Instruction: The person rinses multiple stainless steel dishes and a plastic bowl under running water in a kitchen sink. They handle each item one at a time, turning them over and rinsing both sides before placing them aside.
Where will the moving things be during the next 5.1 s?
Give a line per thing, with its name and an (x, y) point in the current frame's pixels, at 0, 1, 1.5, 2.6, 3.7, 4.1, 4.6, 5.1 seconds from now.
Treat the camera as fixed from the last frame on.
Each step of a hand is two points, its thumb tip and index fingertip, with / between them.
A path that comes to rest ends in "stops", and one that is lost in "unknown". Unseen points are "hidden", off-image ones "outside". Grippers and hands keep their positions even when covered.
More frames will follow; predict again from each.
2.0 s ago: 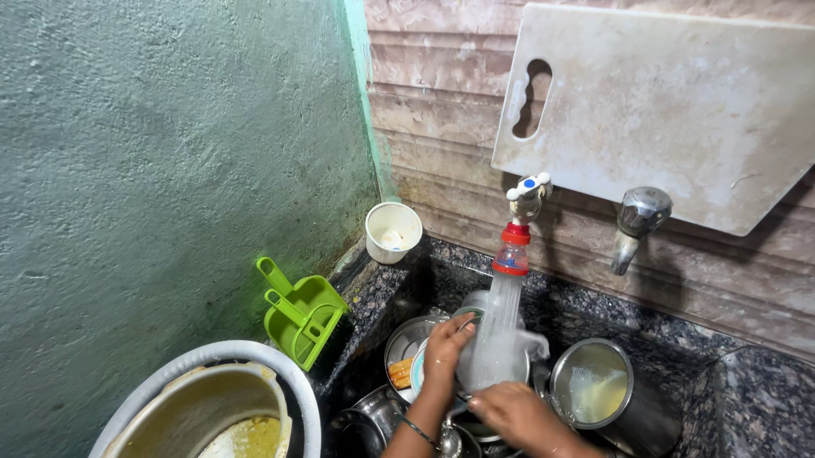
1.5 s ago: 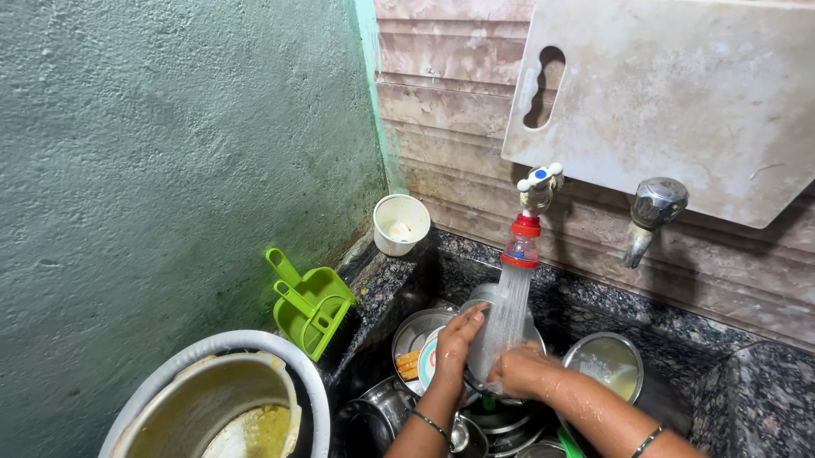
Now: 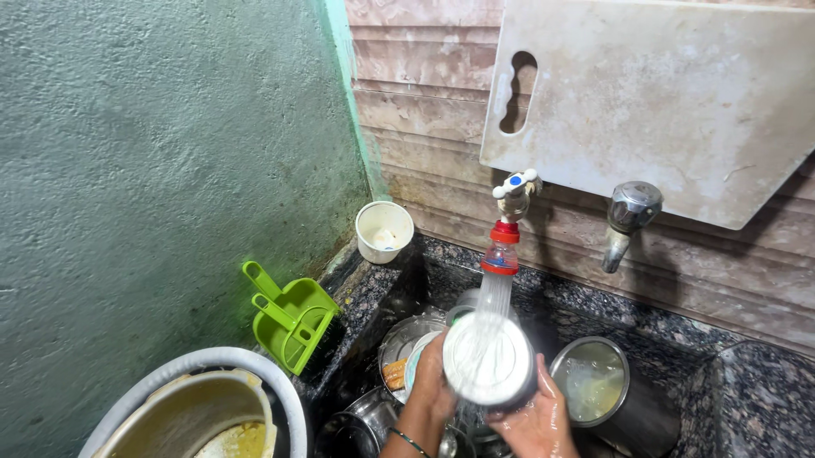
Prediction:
round steel container: (489, 361) (491, 366) (503, 363) (504, 361) outside outside hidden hidden
left hand: (444, 324)/(472, 321) (420, 340)/(435, 335) (454, 340)/(469, 340) (556, 205)/(535, 184) (536, 223)/(502, 178) (535, 188)/(497, 190) unknown
right hand: (537, 353)/(500, 347) (478, 406)/(485, 399) (559, 368)/(523, 362) (515, 350)/(511, 351) outside outside unknown

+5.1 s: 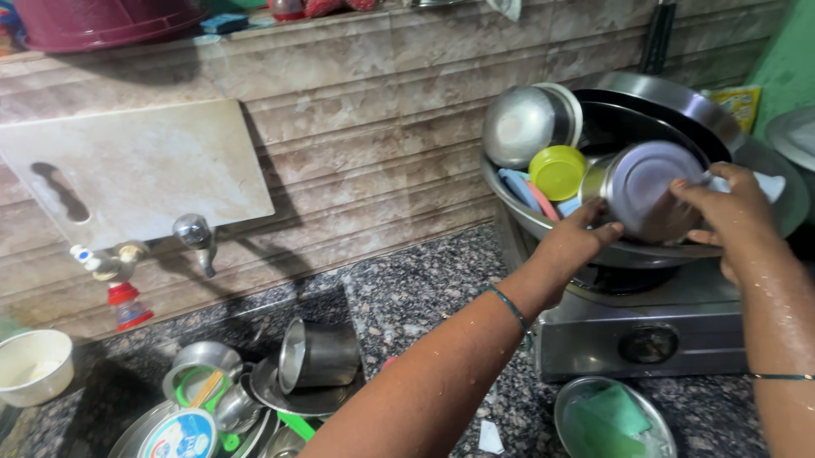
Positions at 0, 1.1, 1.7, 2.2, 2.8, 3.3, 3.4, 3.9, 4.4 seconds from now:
left hand: (620, 225)/(603, 204) (254, 382)/(256, 369) (159, 442)/(168, 425) (158, 441)/(171, 425) (185, 417)/(195, 403) (191, 412)/(200, 398) (190, 414)/(199, 399) (165, 408)/(173, 393) (119, 415)/(131, 397)
right hand: (676, 183)/(700, 181) (349, 360)/(341, 349) (364, 371)/(360, 344) (371, 371)/(364, 347) (368, 371)/(362, 345) (370, 375)/(365, 354) (369, 374)/(365, 355) (362, 371)/(357, 352) (363, 369)/(360, 356)

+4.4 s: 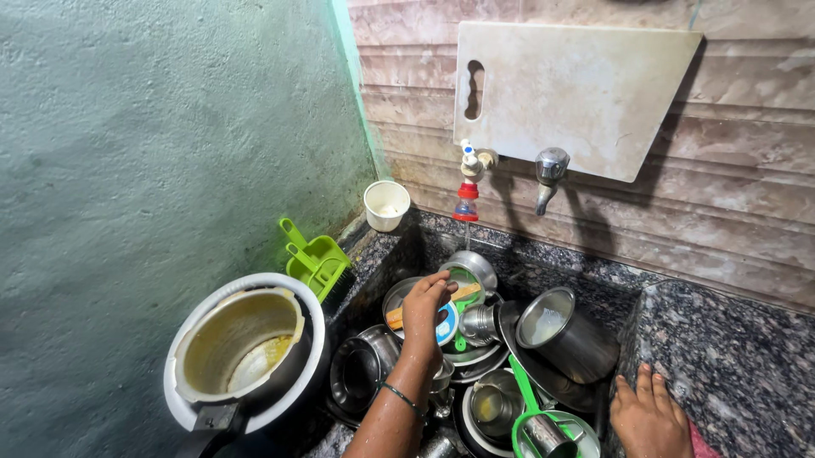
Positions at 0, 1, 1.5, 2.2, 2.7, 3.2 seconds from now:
pink scrubbing cloth: (700, 441) (700, 441) outside (734, 420) (747, 435) (692, 400)
dark steel plate: (551, 371) (551, 371) (551, 371) (551, 371) (532, 363) (540, 370)
left hand: (440, 281)/(449, 273) (487, 289)/(494, 285) (508, 327)/(487, 322) (597, 328)/(554, 299) (506, 343)/(487, 344) (528, 332)/(520, 332)
right hand: (622, 390)/(624, 374) (628, 412)/(631, 385) outside/(703, 452) (734, 409)/(729, 397) (744, 439)/(749, 417) (689, 412)/(697, 386)

